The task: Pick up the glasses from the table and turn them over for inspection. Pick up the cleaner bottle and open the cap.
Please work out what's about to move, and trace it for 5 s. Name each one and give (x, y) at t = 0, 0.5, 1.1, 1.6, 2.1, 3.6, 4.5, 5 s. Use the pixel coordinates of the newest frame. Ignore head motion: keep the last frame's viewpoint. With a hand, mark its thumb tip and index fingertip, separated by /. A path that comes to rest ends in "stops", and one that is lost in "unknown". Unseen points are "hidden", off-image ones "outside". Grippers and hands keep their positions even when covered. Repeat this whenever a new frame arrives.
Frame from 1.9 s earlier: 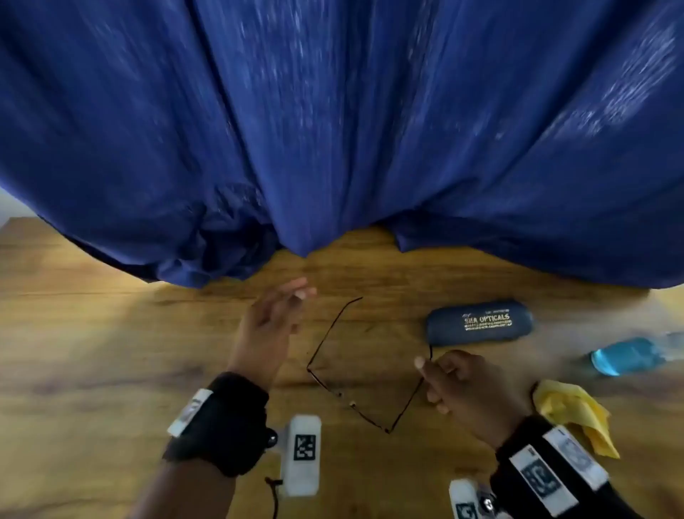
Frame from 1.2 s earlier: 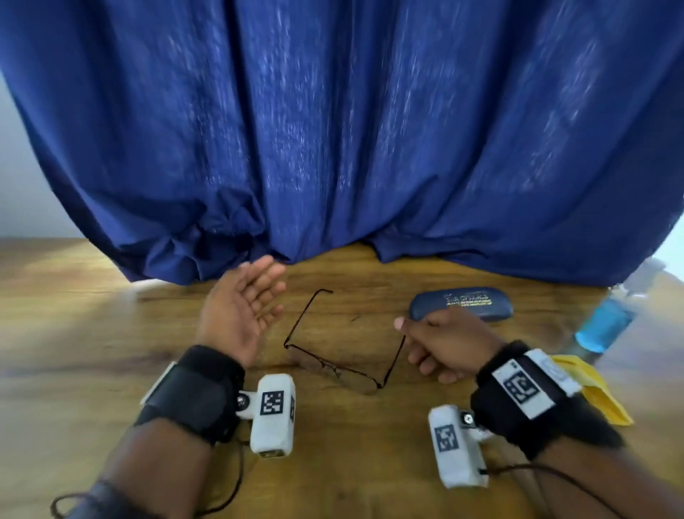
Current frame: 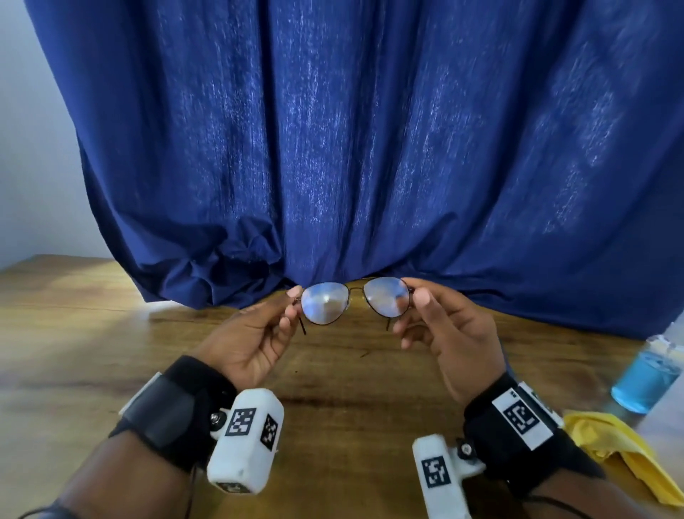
thin black-framed eyeglasses: (356, 296) (354, 296) (362, 285) (360, 296) (352, 357) (347, 367) stops
spray bottle of blue cleaner: (652, 375) (652, 375) (652, 375) (652, 375) (652, 375) (652, 375) (438, 311) (386, 369)
small clear bottle cap: outside outside outside outside outside outside (422, 240) (353, 298)
left hand: (302, 287)/(305, 293) (295, 287)/(303, 289) (303, 289)/(300, 280) (300, 279)/(299, 261) (306, 330)/(304, 330) (327, 296)/(348, 285) (317, 296)/(337, 278) (339, 305)/(360, 275)
right hand: (421, 292)/(399, 286) (422, 297)/(406, 284) (423, 301)/(424, 285) (420, 303)/(421, 289) (396, 338)/(393, 342) (647, 331)/outside (407, 289)/(411, 295) (363, 345)/(345, 365)

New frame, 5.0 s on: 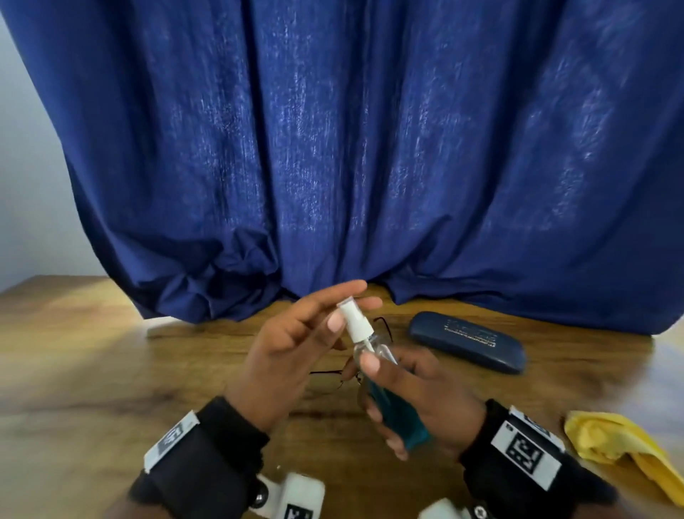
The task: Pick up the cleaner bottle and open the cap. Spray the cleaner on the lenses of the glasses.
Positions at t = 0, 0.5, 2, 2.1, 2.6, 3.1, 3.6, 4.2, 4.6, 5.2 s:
thin black-framed eyeglasses: (344, 375) (344, 375) (344, 375) (344, 375) (344, 375) (368, 343) (334, 275) (356, 281) (367, 290) (373, 292)
spray bottle of blue cleaner: (385, 380) (375, 387) (376, 383) (377, 383) (400, 364) (434, 344) (461, 353) (458, 309) (478, 305) (493, 287)
small clear bottle cap: (348, 308) (341, 318) hidden hidden (247, 357) stops
left hand: (335, 316)/(355, 284) (339, 326)/(347, 303) (244, 308)/(239, 296) (255, 329)/(250, 310) (274, 313)/(266, 295) (362, 336)/(358, 337) (323, 284)/(336, 277) (348, 287)/(353, 287) (360, 296)/(362, 297) (366, 296)/(367, 305)
right hand: (360, 356)/(344, 376) (349, 368)/(352, 384) (350, 371)/(366, 392) (350, 375)/(364, 393) (372, 338)/(371, 356) (434, 302)/(396, 295) (450, 297)/(397, 268) (419, 309)/(429, 253) (443, 296)/(451, 245) (460, 285)/(488, 213)

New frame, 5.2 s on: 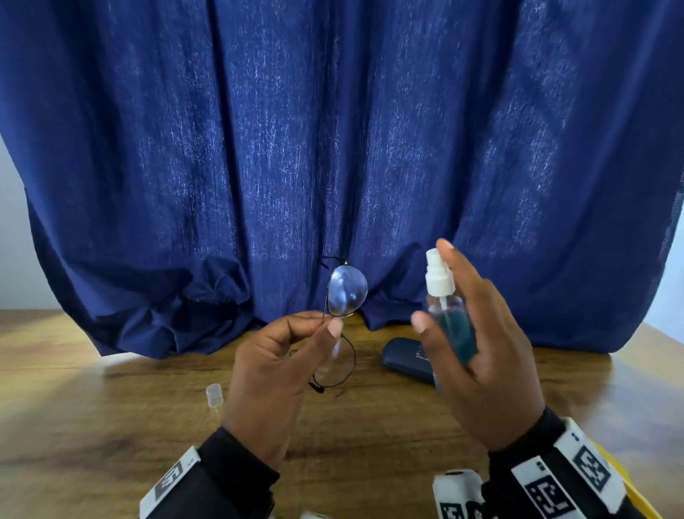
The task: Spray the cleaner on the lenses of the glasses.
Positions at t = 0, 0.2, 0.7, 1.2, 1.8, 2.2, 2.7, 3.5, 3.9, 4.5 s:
thin black-framed eyeglasses: (340, 324) (336, 326) (335, 324) (325, 325) (279, 301) (283, 300) (327, 332) (324, 324) (332, 354) (348, 366)
spray bottle of blue cleaner: (450, 319) (439, 331) (436, 343) (420, 378) (395, 374) (417, 371) (441, 351) (424, 363) (432, 350) (419, 354)
left hand: (334, 328)/(336, 336) (332, 327)/(335, 332) (332, 326)/(335, 336) (326, 327)/(329, 328) (275, 294)/(287, 305) (286, 297)/(297, 300) (335, 333)/(334, 337) (333, 324)/(341, 333) (338, 342)/(338, 365) (358, 352)/(351, 374)
right hand: (423, 315)/(445, 246) (405, 331)/(416, 260) (402, 334)/(415, 272) (388, 355)/(397, 290) (366, 378)/(356, 314) (381, 359)/(397, 275) (402, 335)/(415, 311) (368, 356)/(392, 332) (397, 340)/(399, 281) (384, 348)/(380, 298)

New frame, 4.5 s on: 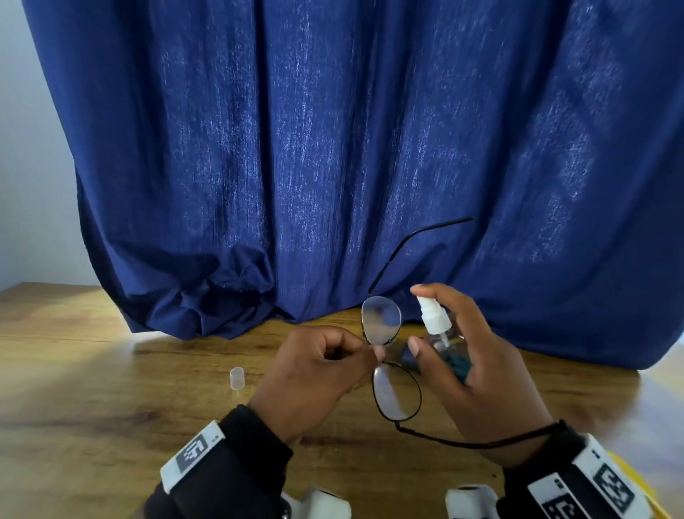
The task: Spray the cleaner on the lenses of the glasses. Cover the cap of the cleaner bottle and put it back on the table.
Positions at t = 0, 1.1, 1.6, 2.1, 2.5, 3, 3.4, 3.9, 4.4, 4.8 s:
thin black-framed eyeglasses: (386, 354) (352, 326) (389, 376) (362, 426) (342, 443) stops
spray bottle of blue cleaner: (449, 351) (456, 345) (634, 344) outside (429, 348) (367, 353) (383, 348) (380, 349) (382, 352) (383, 361)
small clear bottle cap: (237, 378) (237, 378) (237, 378) (237, 378) (251, 358) (270, 330) (288, 304) (316, 292) (339, 302) (347, 300)
left hand: (384, 346)/(377, 367) (349, 318)/(344, 343) (380, 356)/(362, 384) (362, 399)/(343, 411) (307, 341)/(302, 364) (253, 388)/(247, 370) (302, 314)/(294, 292) (303, 289)/(322, 280) (329, 303)/(345, 295) (337, 304)/(358, 290)
right hand: (412, 343)/(413, 294) (420, 341)/(439, 272) (609, 336)/(658, 274) outside (389, 360)/(446, 262) (333, 368)/(377, 278) (355, 363)/(376, 316) (351, 365)/(366, 319) (352, 368)/(376, 324) (362, 357)/(370, 336)

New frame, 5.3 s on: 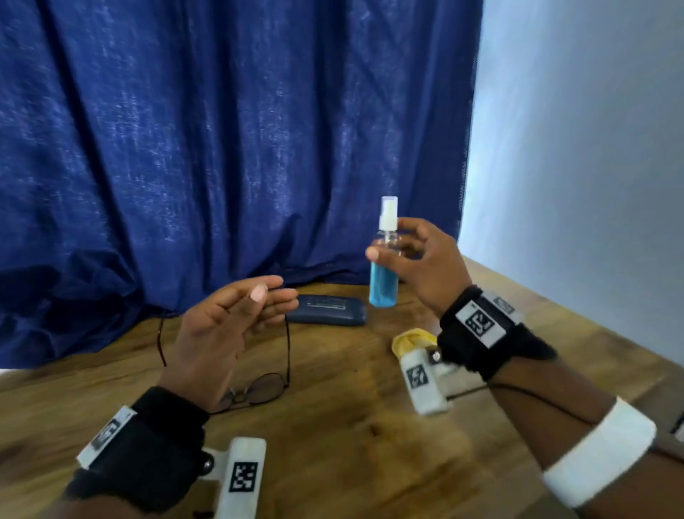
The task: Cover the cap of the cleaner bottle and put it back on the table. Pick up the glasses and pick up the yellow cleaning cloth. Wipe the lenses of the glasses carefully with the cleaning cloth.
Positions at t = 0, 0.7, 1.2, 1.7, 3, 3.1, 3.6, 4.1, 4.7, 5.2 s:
thin black-framed eyeglasses: (240, 395) (240, 395) (235, 395) (265, 321) (265, 327) (268, 329) (256, 316) (257, 317) (271, 330) (272, 338)
spray bottle of blue cleaner: (386, 257) (424, 295) stops
small clear bottle cap: (389, 205) (431, 259) stops
yellow cleaning cloth: (414, 342) (414, 342) (414, 342) (414, 342) (414, 342) (417, 349) (347, 295) (294, 295) (280, 309) (273, 315)
left hand: (254, 291)/(276, 281) (255, 293)/(277, 287) (238, 281)/(255, 312) (262, 314)/(271, 337) (260, 326)/(265, 333) (262, 325)/(267, 333) (250, 311)/(260, 321) (251, 312)/(257, 328) (268, 326)/(269, 340) (270, 328)/(270, 341)
right hand: (368, 253)/(384, 230) (413, 282)/(446, 253) (270, 353)/(286, 356) (313, 278)/(312, 291) (419, 330)/(406, 330) (430, 346)/(413, 343) (344, 269)/(349, 284) (294, 272)/(295, 292) (277, 299)/(281, 290) (267, 311)/(276, 303)

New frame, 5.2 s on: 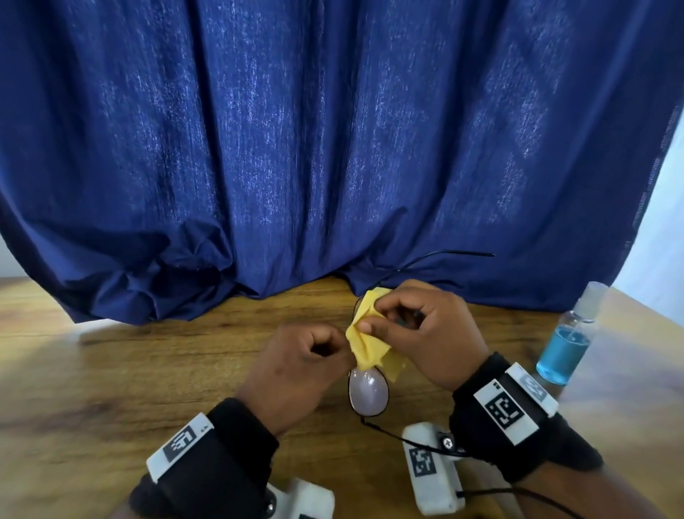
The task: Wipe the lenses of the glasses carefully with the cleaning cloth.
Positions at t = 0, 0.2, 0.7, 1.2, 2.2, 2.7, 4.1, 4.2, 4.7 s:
thin black-framed eyeglasses: (363, 363) (362, 357) (368, 365) (364, 357) (371, 362) (367, 351) stops
yellow cleaning cloth: (370, 334) (378, 335) (377, 339) (382, 335) (391, 329) (378, 318) (373, 305) (366, 300) (366, 299)
left hand: (362, 347)/(359, 364) (360, 342)/(363, 357) (368, 348)/(369, 362) (363, 344)/(366, 356) (371, 348)/(372, 365) (368, 339)/(372, 350) stops
right hand: (361, 325)/(373, 317) (369, 323)/(379, 314) (358, 324)/(378, 322) (365, 321)/(396, 323) (372, 308)/(397, 310) (361, 317)/(365, 309) (372, 310)/(361, 299) (367, 317)/(354, 305) (372, 319)/(352, 312)

